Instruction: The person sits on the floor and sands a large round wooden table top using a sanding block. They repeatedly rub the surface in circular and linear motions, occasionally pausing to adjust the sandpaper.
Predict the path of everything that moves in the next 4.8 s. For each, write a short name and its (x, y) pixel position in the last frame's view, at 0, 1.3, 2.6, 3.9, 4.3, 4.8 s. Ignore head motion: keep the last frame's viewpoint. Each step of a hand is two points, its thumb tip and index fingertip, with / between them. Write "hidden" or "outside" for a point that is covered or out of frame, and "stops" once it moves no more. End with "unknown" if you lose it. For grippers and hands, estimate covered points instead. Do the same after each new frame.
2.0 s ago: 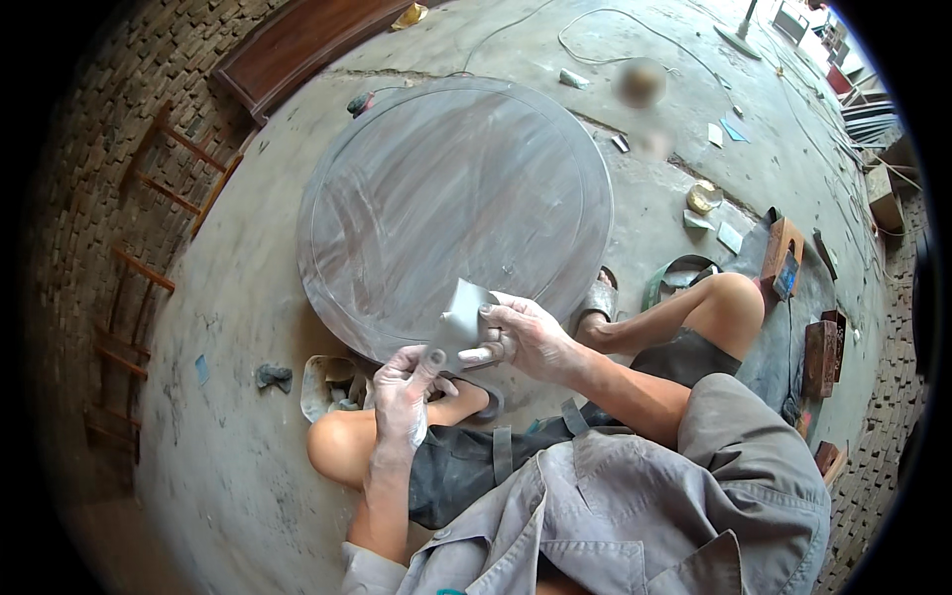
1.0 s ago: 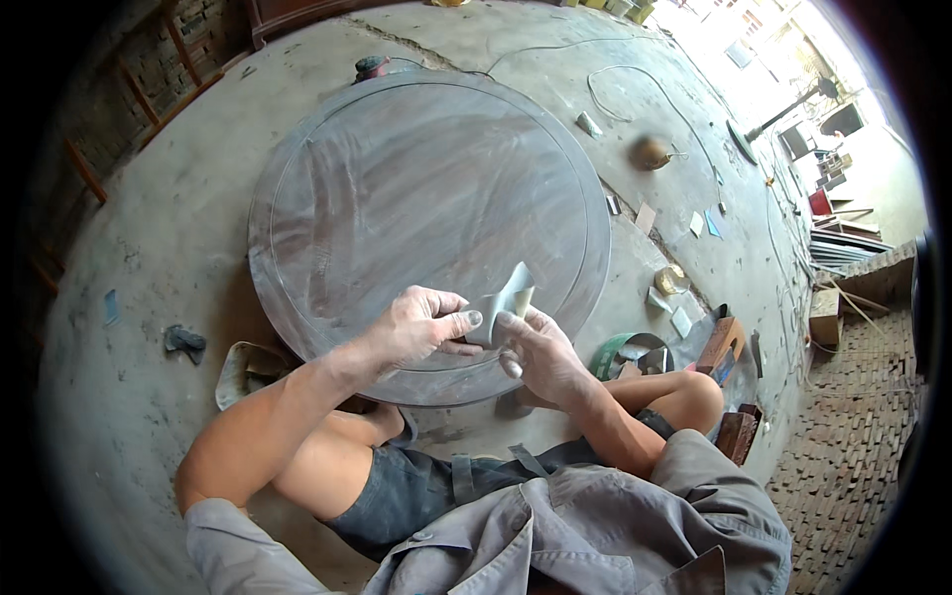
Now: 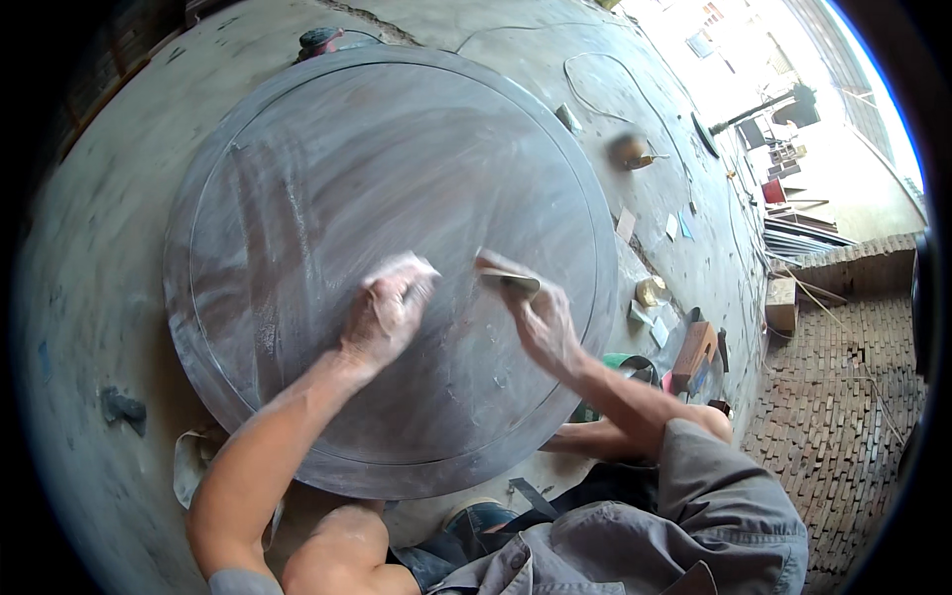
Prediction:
sanding block wrapped in sandpaper: (507, 277) (556, 192) (506, 197) (508, 202) (512, 206) (565, 191)
left hand: (436, 277)/(433, 272) (326, 221)/(325, 194) (317, 227)/(317, 197) stops
right hand: (505, 286)/(485, 258) (549, 211)/(554, 171) (498, 217)/(499, 185) (499, 231)/(499, 195) (511, 235)/(512, 200) (549, 207)/(554, 182)

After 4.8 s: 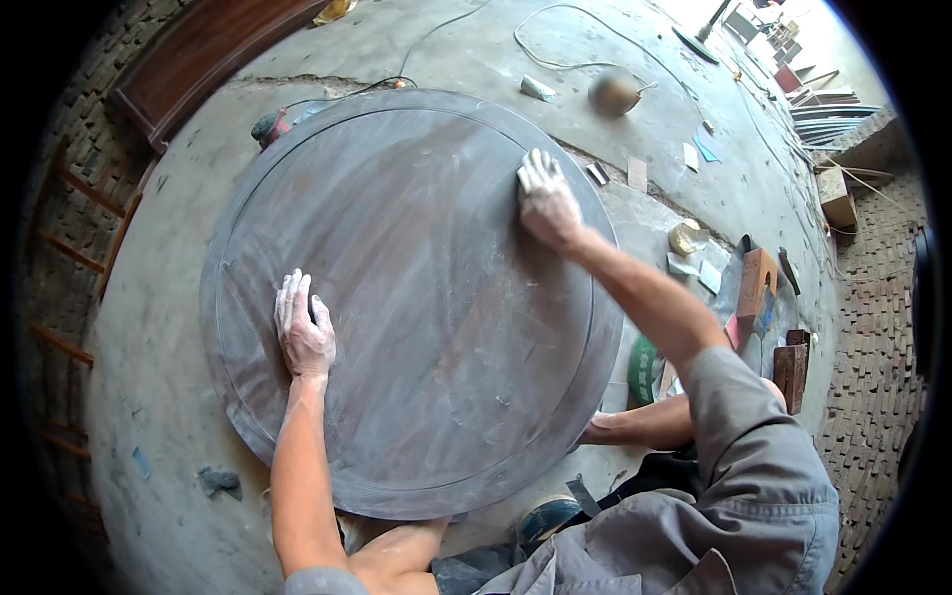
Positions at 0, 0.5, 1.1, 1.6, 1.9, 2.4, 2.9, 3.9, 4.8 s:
sanding block wrapped in sandpaper: (534, 174) (498, 224) (488, 242) (546, 185) (542, 197) (503, 253) (535, 196) (440, 257) (477, 204)
right hand: (523, 198)/(520, 168) (503, 252)/(490, 215) (490, 268)/(480, 229) (538, 224)/(531, 190) (533, 233)/(527, 199) (509, 274)/(497, 234) (533, 224)/(524, 190) (455, 280)/(430, 252) (469, 237)/(463, 200)

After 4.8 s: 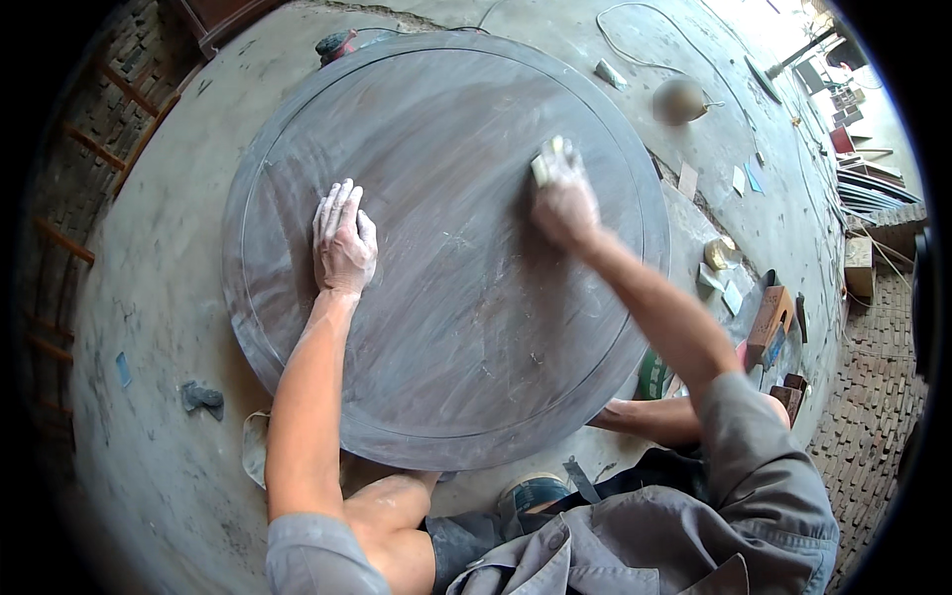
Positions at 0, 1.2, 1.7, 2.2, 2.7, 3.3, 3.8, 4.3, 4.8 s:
sanding block wrapped in sandpaper: (549, 162) (565, 191) (578, 204) (626, 193) (574, 251) (577, 239) (620, 205) (574, 244) (627, 199)
left hand: (358, 214)/(356, 189) (346, 218)/(345, 191) (347, 214)/(346, 188) (350, 211)/(349, 184) (393, 278)/(368, 251) unknown
right hand: (534, 191)/(535, 154) (558, 220)/(556, 184) (580, 231)/(571, 196) (618, 208)/(624, 175) (574, 278)/(565, 241) (575, 267)/(571, 231) (608, 229)/(610, 193) (570, 271)/(572, 229) (617, 215)/(624, 184)

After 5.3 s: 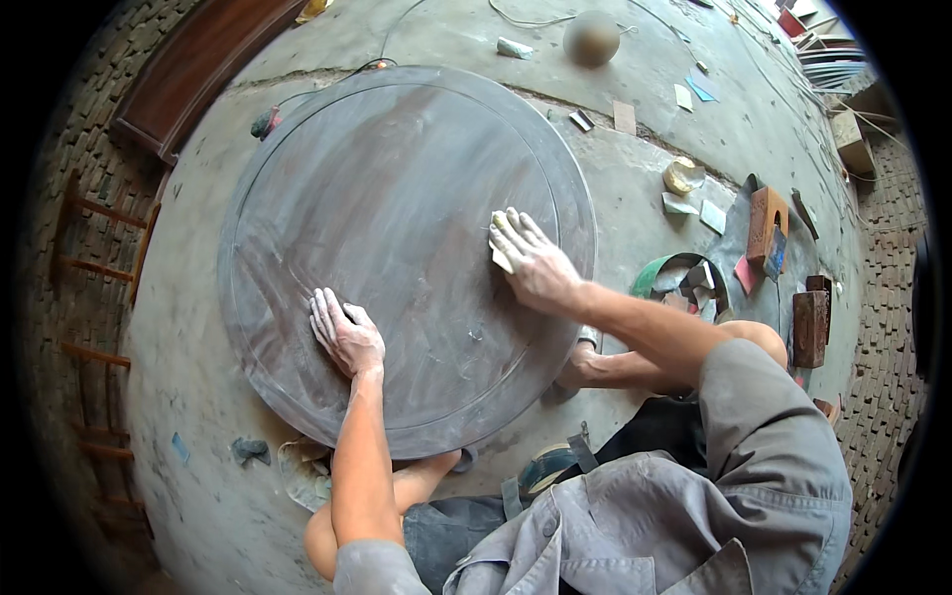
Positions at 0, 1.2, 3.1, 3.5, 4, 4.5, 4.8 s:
sanding block wrapped in sandpaper: (504, 242) (559, 174) (569, 204) (569, 231) (562, 230) (553, 300) (560, 287)
right hand: (511, 269)/(496, 230) (553, 198)/(550, 165) (562, 262)/(545, 232) (569, 252)/(553, 222) (566, 262)/(547, 232) (561, 324)/(539, 297) (561, 348)/(534, 308)

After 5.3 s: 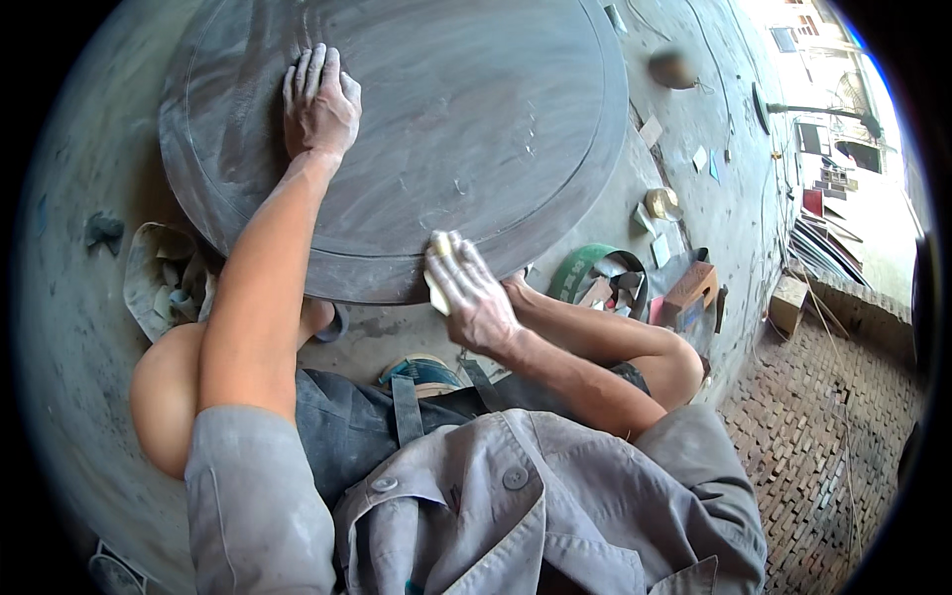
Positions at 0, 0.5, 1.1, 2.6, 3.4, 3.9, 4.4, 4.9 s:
sanding block wrapped in sandpaper: (443, 272) (476, 252) (483, 222) (563, 138) (541, 122) (416, 175) (430, 153) (548, 90)
left hand: (344, 71)/(333, 50) (342, 72)/(331, 50) (318, 101)/(314, 65) stops
right hand: (464, 299)/(448, 253) (490, 278)/(477, 234) (481, 249)/(478, 201) (519, 180)/(529, 134) (506, 162)/(512, 123) (431, 198)/(430, 145) (442, 175)/(430, 129) (509, 126)/(505, 85)

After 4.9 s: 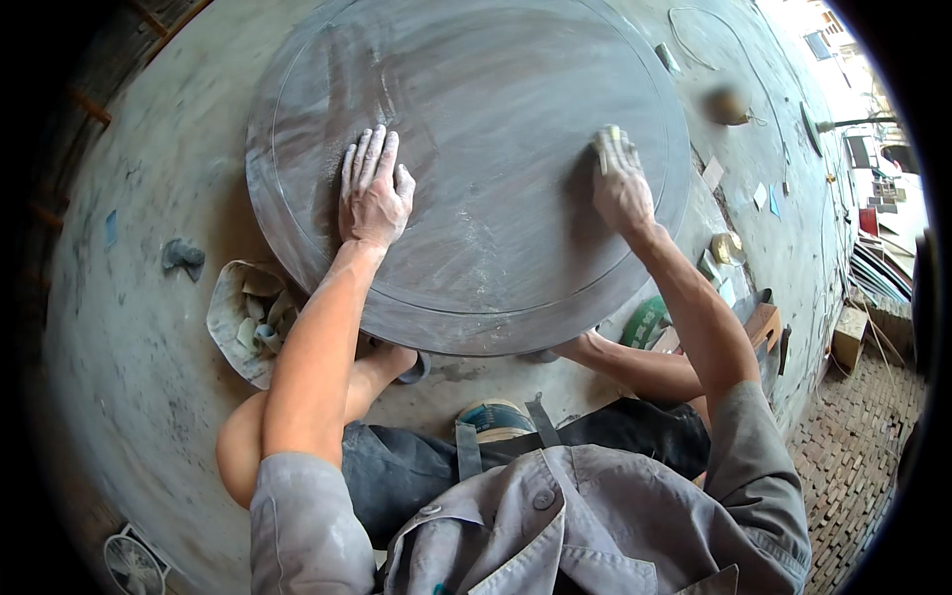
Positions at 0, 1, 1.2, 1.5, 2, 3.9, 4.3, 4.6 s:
sanding block wrapped in sandpaper: (608, 150) (457, 195) (589, 127) (526, 145) (591, 130) (550, 183) (590, 164) (585, 176)
right hand: (576, 187)/(570, 147) (472, 214)/(461, 176) (562, 154)/(563, 119) (526, 172)/(511, 139) (561, 159)/(563, 125) (552, 221)/(550, 185) (559, 204)/(558, 165) (568, 212)/(562, 173)

